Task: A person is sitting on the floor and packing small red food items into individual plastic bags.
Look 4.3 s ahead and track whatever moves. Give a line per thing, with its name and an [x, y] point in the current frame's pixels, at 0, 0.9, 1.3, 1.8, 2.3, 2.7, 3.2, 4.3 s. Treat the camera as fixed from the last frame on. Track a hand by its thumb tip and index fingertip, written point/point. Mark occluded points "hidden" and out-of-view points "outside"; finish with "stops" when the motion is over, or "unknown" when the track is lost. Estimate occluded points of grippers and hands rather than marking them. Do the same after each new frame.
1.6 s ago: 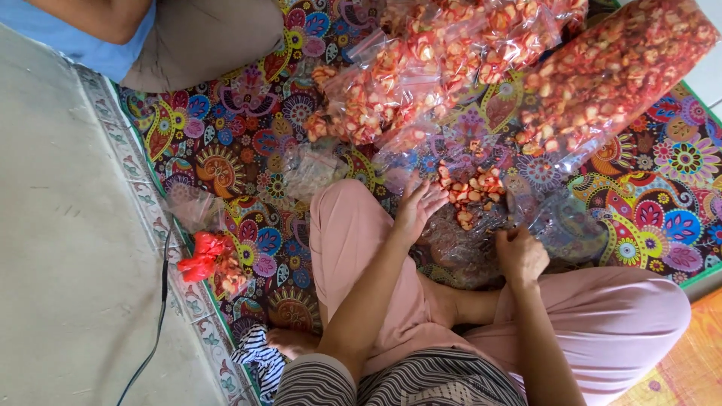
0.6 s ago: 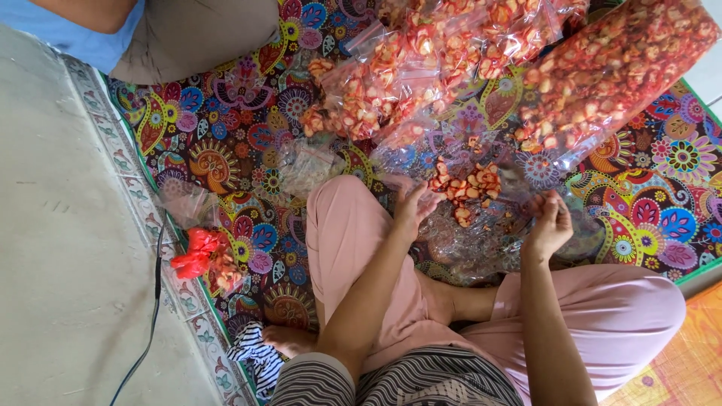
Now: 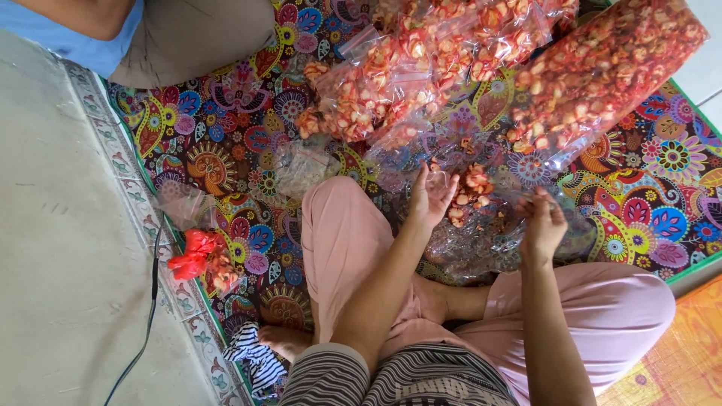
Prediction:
metal spoon: [513, 192] [492, 190] [458, 209] [482, 190] [506, 195] [489, 198] [493, 198] [503, 203]
small clear zip bag: [434, 184] [456, 186] [422, 170] [411, 173] [421, 179] [426, 183] [418, 183] [437, 188]
left hand: [422, 162]/[433, 175] [442, 160]/[450, 174] [415, 144]/[418, 159] [411, 151]/[412, 167] [425, 157]/[422, 166] [437, 159]/[436, 170] [428, 163]/[421, 172] [429, 162]/[434, 183]
right hand: [539, 198]/[540, 191] [522, 205]/[515, 202] [484, 209]/[480, 204] [512, 198]/[506, 193] [534, 208]/[536, 198] [508, 203]/[507, 194] [517, 207]/[516, 197] [533, 207]/[535, 201]

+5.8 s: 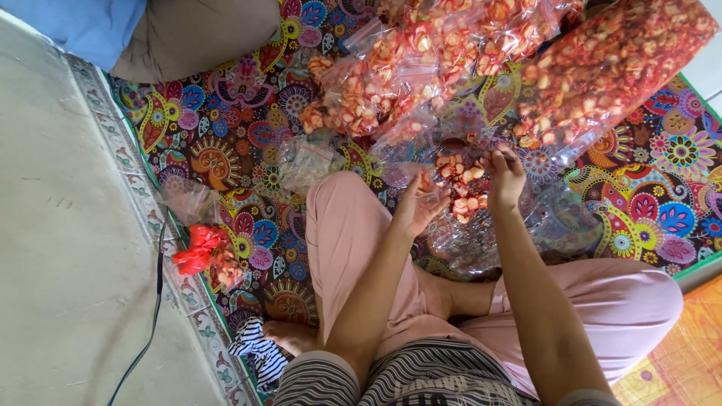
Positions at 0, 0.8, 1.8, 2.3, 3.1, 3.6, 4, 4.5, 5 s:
metal spoon: [474, 150] [492, 179] [517, 189] [508, 210] [495, 216] [527, 205] [519, 198] [504, 225] [501, 216]
small clear zip bag: [421, 184] [425, 192] [441, 190] [438, 194] [448, 192] [447, 191] [442, 190] [438, 193] [447, 190]
left hand: [416, 168]/[425, 182] [411, 168]/[417, 181] [418, 164]/[436, 175] [425, 171]/[428, 182] [432, 166]/[436, 177] [423, 166]/[439, 181] [417, 163]/[429, 179] [423, 172]/[427, 179] [434, 167]/[440, 176]
right hand: [499, 152]/[500, 146] [524, 172]/[526, 164] [552, 198]/[552, 193] [541, 217]/[542, 212] [525, 219]/[526, 214] [561, 209]/[566, 202] [557, 204]/[565, 196] [532, 223]/[533, 208] [526, 217]/[530, 209]

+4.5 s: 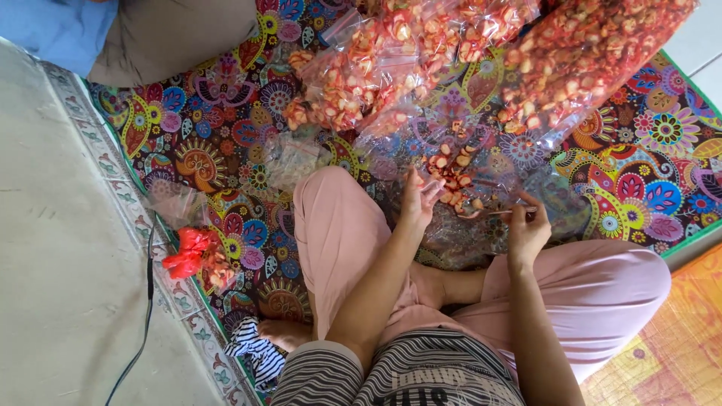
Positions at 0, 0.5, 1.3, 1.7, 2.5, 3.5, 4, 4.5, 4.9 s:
metal spoon: [492, 212] [489, 203] [497, 188] [497, 187] [484, 175] [499, 173] [518, 198] [508, 205] [507, 193]
small clear zip bag: [428, 185] [436, 182] [446, 184] [438, 182] [422, 179] [434, 182] [457, 203] [454, 198] [445, 189]
left hand: [411, 166]/[416, 172] [421, 160]/[428, 169] [424, 165]/[443, 174] [419, 160]/[432, 170] [399, 154]/[412, 165] [412, 158]/[426, 168] [443, 181]/[442, 191] [435, 175]/[442, 183] [423, 167]/[433, 176]
right hand: [518, 209]/[519, 194] [513, 203]/[516, 195] [520, 190]/[522, 181] [527, 194]/[521, 188] [517, 178]/[513, 170] [542, 182]/[537, 171] [556, 200]/[555, 193] [542, 203]/[538, 197] [540, 197]/[539, 192]

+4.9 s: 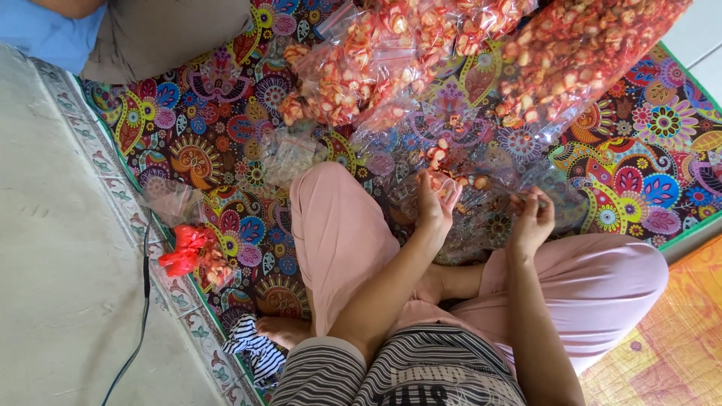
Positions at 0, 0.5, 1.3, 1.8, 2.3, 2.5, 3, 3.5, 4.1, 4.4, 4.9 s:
metal spoon: [503, 191] [496, 191] [490, 204] [501, 196] [459, 204] [460, 213] stops
small clear zip bag: [441, 187] [435, 184] [422, 179] [424, 178] [427, 172] [438, 177] [457, 197] [463, 212] [467, 209] [469, 209] [464, 214]
left hand: [420, 165]/[429, 174] [411, 165]/[427, 173] [409, 163]/[414, 171] [427, 175]/[425, 175] [434, 182]/[430, 174] [451, 187]/[446, 178] [481, 224]/[473, 180] [474, 211]/[466, 206] [477, 219]/[472, 204] [475, 204]/[470, 196] [475, 208]/[469, 203]
right hand: [536, 195]/[535, 189] [531, 195]/[528, 189] [530, 191]/[526, 185] [530, 196]/[525, 186] [447, 244]/[434, 226] [457, 208]/[467, 202] [477, 213]/[474, 210] [480, 203]/[480, 201] [490, 197]/[488, 201] [485, 204]/[483, 205] [478, 209]/[478, 207]

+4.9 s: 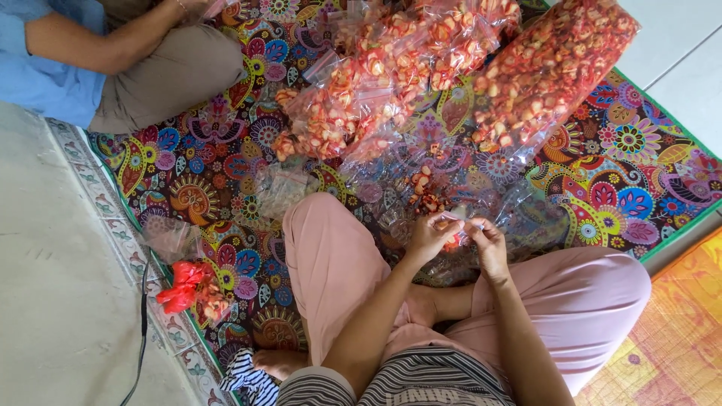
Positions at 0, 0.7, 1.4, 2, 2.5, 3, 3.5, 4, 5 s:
metal spoon: [444, 232] [444, 232] [444, 232] [444, 232] [444, 232] [444, 232] [444, 232] [454, 226] [516, 226]
small clear zip bag: [453, 231] [452, 231] [453, 236] [442, 191] [438, 195] [397, 135] [356, 67] [350, 78] [350, 78]
left hand: [464, 225]/[458, 221] [459, 223]/[455, 224] [459, 216]/[461, 216] [440, 157]/[440, 160] [444, 177]/[441, 175] [378, 119]/[383, 120] [357, 69]/[341, 62] [354, 146]/[342, 131] [358, 196]/[354, 183]
right hand: [467, 226]/[467, 224] [466, 224]/[467, 224] [463, 221]/[458, 227] [471, 178]/[460, 183] [452, 181]/[446, 182] [485, 196]/[476, 196] [441, 243]/[444, 233] [446, 240]/[460, 241] [518, 243]/[507, 234]

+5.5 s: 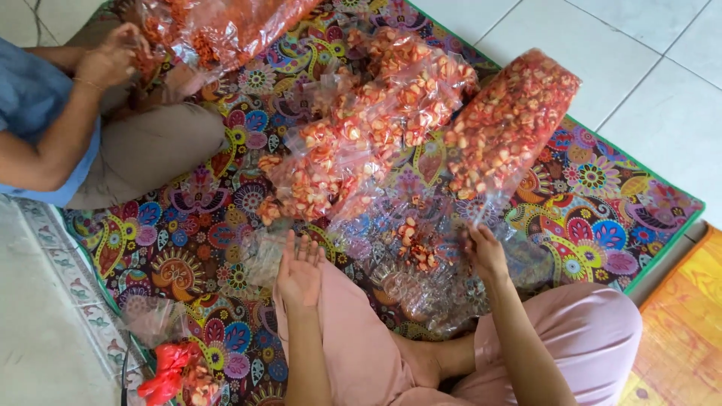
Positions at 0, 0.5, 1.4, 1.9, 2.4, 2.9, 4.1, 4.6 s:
metal spoon: [477, 217] [503, 173] [488, 164] [482, 123] [467, 135] [469, 173] [459, 215] [479, 196]
large long plastic bag of red crackers: [512, 125] [512, 125] [503, 121] [501, 116] [498, 111] [502, 115] [503, 117] [510, 121]
right hand: [472, 225]/[472, 227] [486, 182]/[487, 179] [479, 187]/[479, 183] [474, 152]/[475, 144] [465, 153]/[463, 140] [471, 191]/[465, 193] [465, 240]/[456, 241] [498, 202]/[492, 207]

